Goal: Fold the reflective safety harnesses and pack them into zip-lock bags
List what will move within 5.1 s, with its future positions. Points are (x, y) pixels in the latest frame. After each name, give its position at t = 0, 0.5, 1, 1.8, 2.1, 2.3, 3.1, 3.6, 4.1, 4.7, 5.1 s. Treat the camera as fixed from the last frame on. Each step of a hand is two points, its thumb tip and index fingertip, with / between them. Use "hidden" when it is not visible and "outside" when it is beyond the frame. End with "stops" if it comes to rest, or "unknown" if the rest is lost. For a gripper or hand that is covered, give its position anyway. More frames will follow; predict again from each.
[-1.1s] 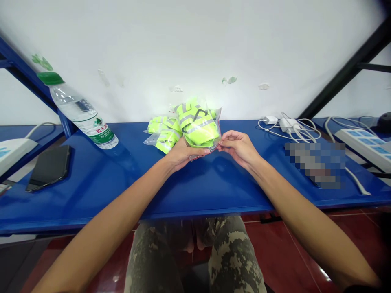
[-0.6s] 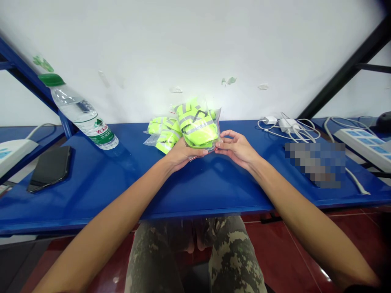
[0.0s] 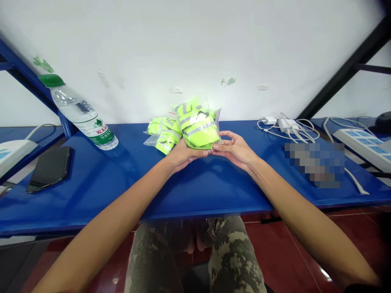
left hand: (211, 155)/(210, 141) (209, 144)/(205, 132) (210, 145)/(205, 132) (211, 156)/(209, 137) (212, 158)/(209, 140) (212, 156)/(210, 142) (205, 157)/(203, 148) (208, 160)/(207, 151) (207, 161)/(204, 154) (211, 159)/(206, 152) (213, 155)/(209, 147)
right hand: (214, 147)/(218, 136) (210, 150)/(216, 137) (208, 150)/(213, 139) (211, 153)/(213, 134) (210, 154)/(213, 136) (210, 152)/(213, 136) (214, 145)/(218, 133) (215, 146)/(219, 128) (216, 144)/(219, 128) (218, 139)/(222, 129) (216, 140)/(219, 131)

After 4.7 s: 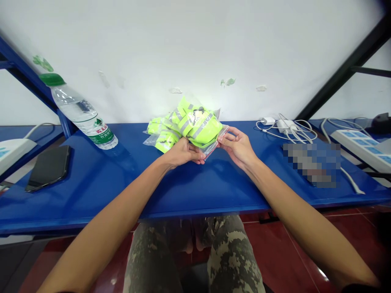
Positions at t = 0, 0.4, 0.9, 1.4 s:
right hand: (217, 139)/(222, 129) (216, 140)/(219, 131) (212, 147)/(214, 135) (209, 153)/(212, 140)

